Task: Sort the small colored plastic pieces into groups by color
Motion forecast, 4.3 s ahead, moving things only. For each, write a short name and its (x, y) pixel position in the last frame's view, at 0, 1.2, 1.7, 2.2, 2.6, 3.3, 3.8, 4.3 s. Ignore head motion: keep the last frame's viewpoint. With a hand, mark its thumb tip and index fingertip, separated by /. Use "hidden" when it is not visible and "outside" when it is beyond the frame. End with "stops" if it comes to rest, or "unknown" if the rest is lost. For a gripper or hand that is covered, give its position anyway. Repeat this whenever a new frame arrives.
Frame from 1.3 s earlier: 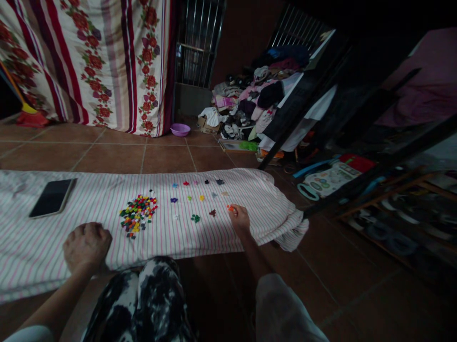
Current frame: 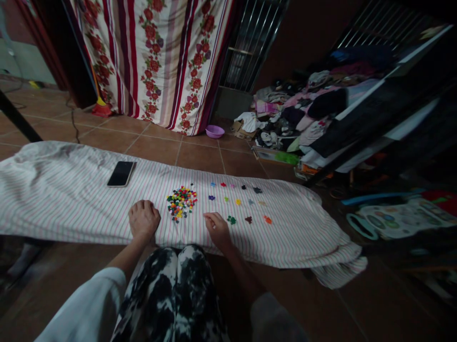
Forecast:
small green plastic piece: hidden (194, 212) (198, 212) (204, 212) (232, 215) (234, 224) stops
right hand: (209, 219)/(203, 217) (196, 215)/(193, 213) (198, 216)/(193, 210) (205, 215)/(202, 211) (231, 218)/(229, 213) (236, 228)/(233, 225) stops

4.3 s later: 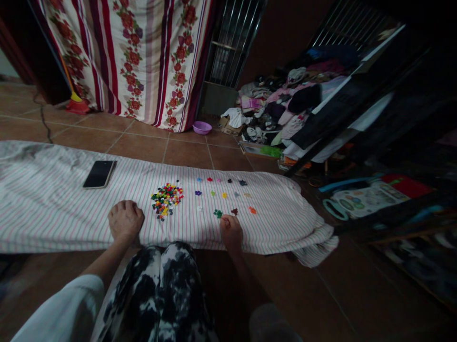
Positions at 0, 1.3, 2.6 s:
right hand: (225, 220)/(221, 220) (185, 218)/(181, 217) (179, 215)/(177, 211)

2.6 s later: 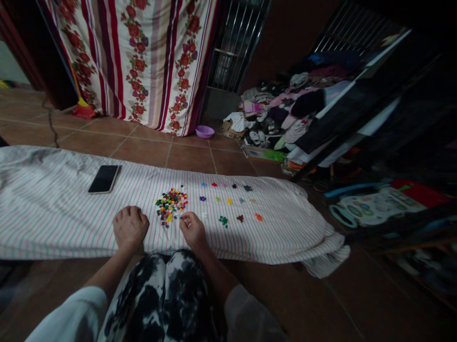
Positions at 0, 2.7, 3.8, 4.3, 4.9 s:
small gray plastic piece: (181, 218) (254, 191) hidden hidden hidden
right hand: (183, 221)/(182, 218) (257, 194)/(253, 192) (234, 201)/(231, 202) (214, 207)/(211, 208) (191, 210)/(185, 206)

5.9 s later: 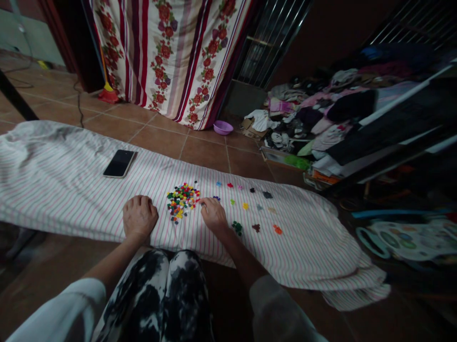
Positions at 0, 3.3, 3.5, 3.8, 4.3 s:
small gray plastic piece: (198, 202) (269, 197) (269, 197) hidden hidden
right hand: (205, 207)/(198, 204) (274, 203)/(267, 199) (275, 203)/(267, 200) (266, 201)/(260, 198) (235, 201)/(232, 204)

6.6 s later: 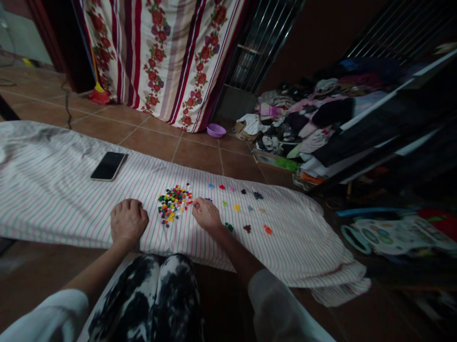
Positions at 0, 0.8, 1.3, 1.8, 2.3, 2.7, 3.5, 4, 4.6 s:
small gray plastic piece: (193, 203) (232, 203) (252, 204) (263, 198) (261, 197) (262, 198) hidden hidden hidden
right hand: (196, 209)/(193, 206) (235, 206)/(230, 205) (256, 207)/(251, 205) (268, 201)/(264, 199) (264, 200)/(260, 196) (269, 206)/(262, 203) (214, 203)/(210, 204) (185, 210)/(181, 211) (177, 217)/(175, 219)

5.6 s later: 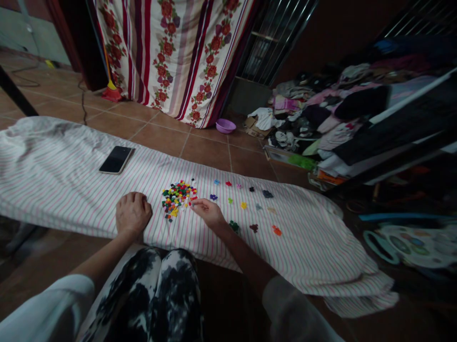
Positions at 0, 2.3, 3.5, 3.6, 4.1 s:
small dark gray plastic piece: (191, 204) (253, 195) hidden hidden hidden
right hand: (192, 207)/(190, 204) (253, 196)/(250, 195) (186, 196)/(180, 194) stops

